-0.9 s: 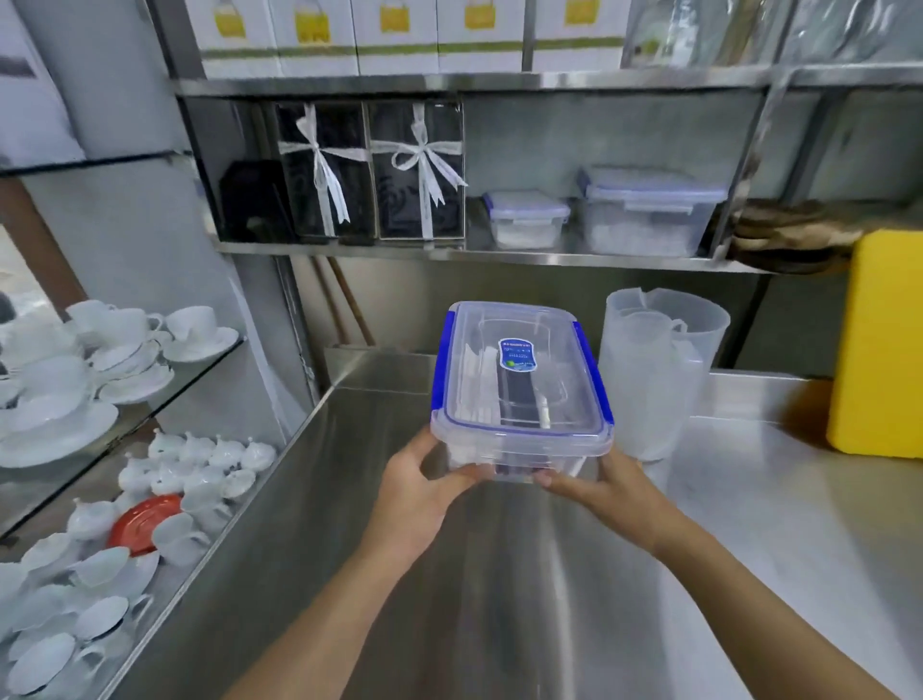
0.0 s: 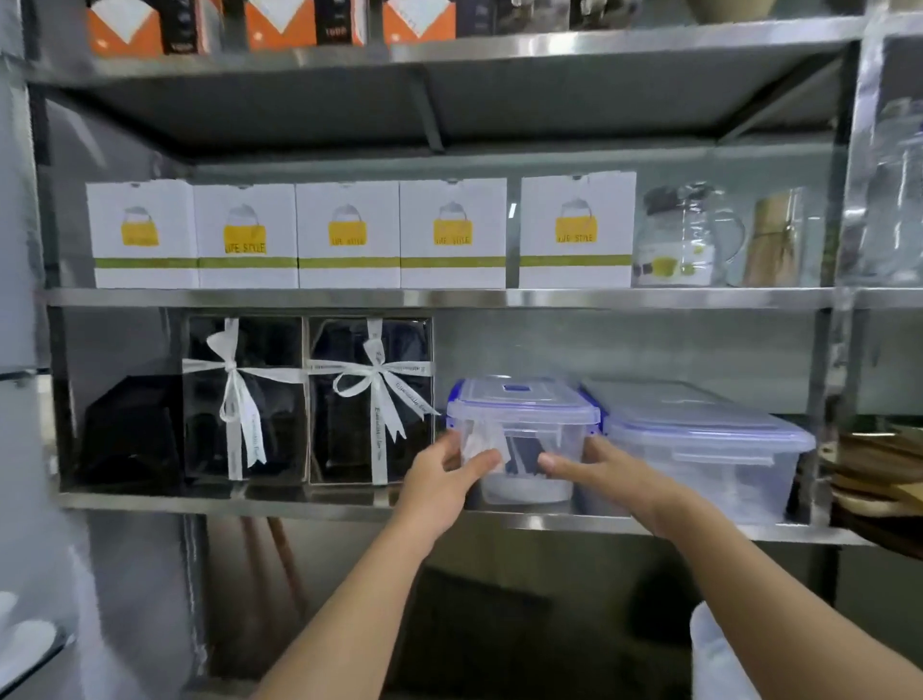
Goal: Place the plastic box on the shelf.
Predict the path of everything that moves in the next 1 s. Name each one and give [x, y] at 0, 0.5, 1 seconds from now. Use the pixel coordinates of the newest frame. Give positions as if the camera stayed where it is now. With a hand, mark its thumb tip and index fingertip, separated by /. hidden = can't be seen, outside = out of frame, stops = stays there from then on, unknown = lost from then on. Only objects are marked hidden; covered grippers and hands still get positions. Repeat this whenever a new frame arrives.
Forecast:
left hand: [498, 448]/[475, 424] [526, 478]/[496, 405] [542, 451]/[512, 388]
right hand: [535, 457]/[548, 436] [531, 483]/[561, 415] [527, 458]/[549, 395]

